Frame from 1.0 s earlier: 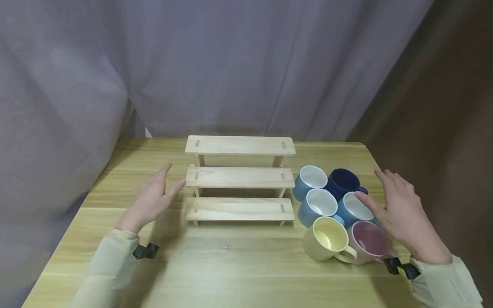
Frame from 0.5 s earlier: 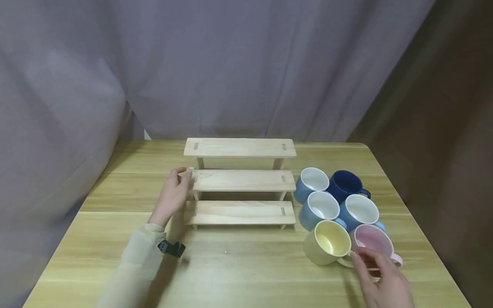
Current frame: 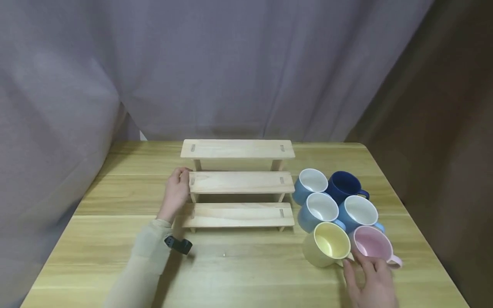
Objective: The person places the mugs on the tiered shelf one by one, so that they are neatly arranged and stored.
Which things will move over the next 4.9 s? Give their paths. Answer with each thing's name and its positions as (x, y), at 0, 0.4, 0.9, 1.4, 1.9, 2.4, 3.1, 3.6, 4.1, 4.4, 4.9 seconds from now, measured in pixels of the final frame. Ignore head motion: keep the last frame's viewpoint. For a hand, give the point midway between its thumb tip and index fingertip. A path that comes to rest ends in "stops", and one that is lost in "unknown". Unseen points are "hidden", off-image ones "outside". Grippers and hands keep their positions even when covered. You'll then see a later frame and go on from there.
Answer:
yellow mug: (327, 246) (327, 246) (324, 245) (323, 245) (321, 246) (316, 247) (307, 240) (295, 230) (282, 217) (272, 210) (260, 198)
right hand: (357, 254) (353, 256) (349, 259) (347, 262) (346, 262) (343, 260) (336, 252) (325, 238) (310, 223) (300, 214) (288, 201)

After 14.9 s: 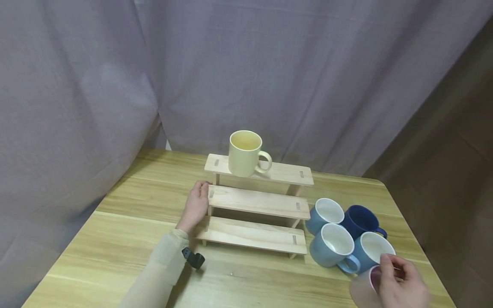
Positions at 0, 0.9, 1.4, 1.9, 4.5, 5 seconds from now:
pink mug: (367, 288) (367, 288) (367, 288) (367, 288) hidden (400, 281)
right hand: (393, 256) (390, 263) (401, 270) (417, 286) unknown

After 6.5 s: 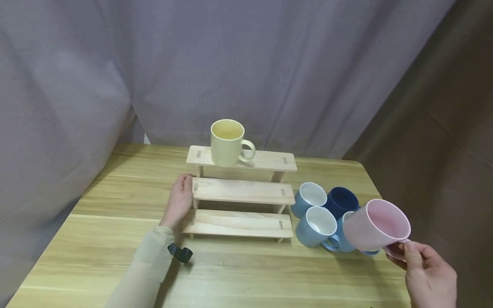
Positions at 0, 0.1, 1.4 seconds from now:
pink mug: (376, 226) (372, 217) (311, 160)
right hand: (405, 240) (402, 231) (339, 167)

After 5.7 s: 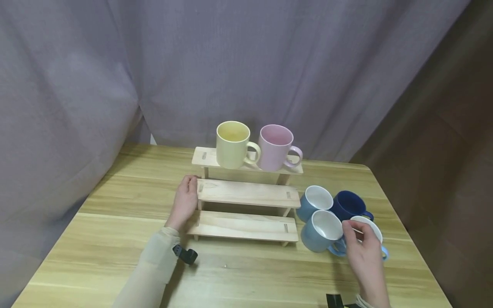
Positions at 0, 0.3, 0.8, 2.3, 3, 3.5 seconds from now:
right hand: (353, 221) (353, 224) (354, 227) (358, 235) stops

